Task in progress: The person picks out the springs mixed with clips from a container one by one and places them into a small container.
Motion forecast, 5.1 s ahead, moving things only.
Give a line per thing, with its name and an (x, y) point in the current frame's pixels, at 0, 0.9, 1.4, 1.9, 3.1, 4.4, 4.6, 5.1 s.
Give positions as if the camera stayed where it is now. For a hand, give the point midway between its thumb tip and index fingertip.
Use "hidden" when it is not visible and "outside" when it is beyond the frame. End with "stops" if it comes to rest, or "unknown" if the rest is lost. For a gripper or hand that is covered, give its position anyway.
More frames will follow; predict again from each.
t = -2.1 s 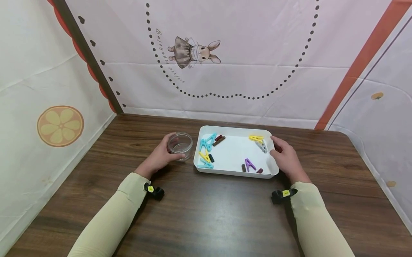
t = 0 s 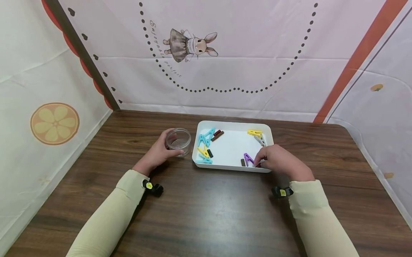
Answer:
dark red spring: hidden (256, 165) (256, 165) (256, 165) (258, 148) (239, 136) (236, 136) (228, 134)
right hand: (257, 166) (256, 167) (255, 168) (255, 167) (253, 151) (234, 140) (231, 138) (223, 136)

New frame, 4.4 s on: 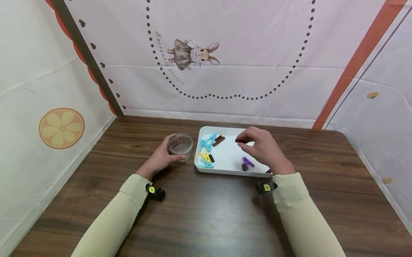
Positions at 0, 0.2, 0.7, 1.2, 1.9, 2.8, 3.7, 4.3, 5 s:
dark red spring: (239, 141) (237, 140) (230, 138) (226, 138) (217, 135) (207, 134) (196, 133) (189, 135) (185, 138)
right hand: (235, 144) (232, 143) (225, 141) (221, 139) (211, 137) (201, 137) (189, 134) (181, 138) (177, 140)

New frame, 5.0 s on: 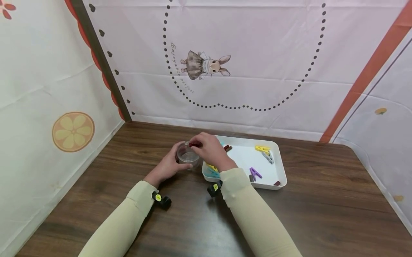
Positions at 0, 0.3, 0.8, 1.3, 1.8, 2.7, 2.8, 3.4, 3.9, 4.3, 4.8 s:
dark red spring: (194, 145) (194, 146) (196, 146) (183, 152) stops
right hand: (187, 147) (187, 147) (189, 147) (192, 148) (196, 150) (205, 152) (207, 152) (215, 154) (221, 155) (225, 157) (232, 158)

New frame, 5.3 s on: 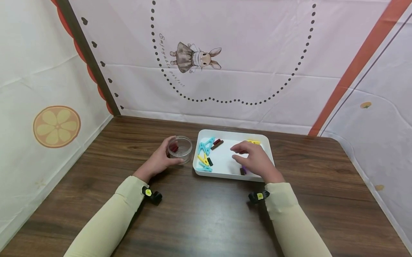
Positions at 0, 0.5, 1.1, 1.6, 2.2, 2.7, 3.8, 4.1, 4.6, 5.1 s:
right hand: (230, 154) (237, 155) (243, 159) (247, 164) (251, 166) (252, 169) (256, 174) (255, 175) (255, 176) (263, 175)

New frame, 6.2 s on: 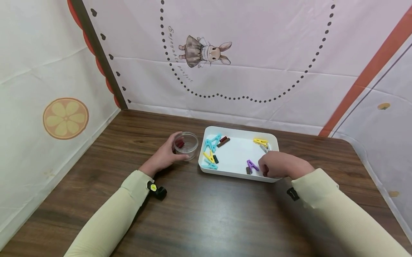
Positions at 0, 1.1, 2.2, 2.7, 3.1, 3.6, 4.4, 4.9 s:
dark red spring: (265, 172) (264, 165) (255, 158) (246, 157) (240, 157) (234, 158) (230, 154) (225, 150)
right hand: (265, 175) (260, 170) (249, 162) (241, 161) (235, 160) (230, 161) (225, 156) (220, 152)

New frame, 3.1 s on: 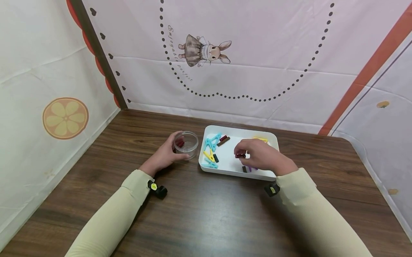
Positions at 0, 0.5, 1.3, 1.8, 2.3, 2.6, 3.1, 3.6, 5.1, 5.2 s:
dark red spring: (240, 156) (235, 157) (230, 152) (225, 149) (221, 145) (218, 143) (216, 140) (211, 138) (199, 135) (199, 135)
right hand: (236, 159) (231, 160) (225, 154) (220, 151) (216, 147) (212, 145) (211, 142) (205, 140) (193, 137) (192, 137)

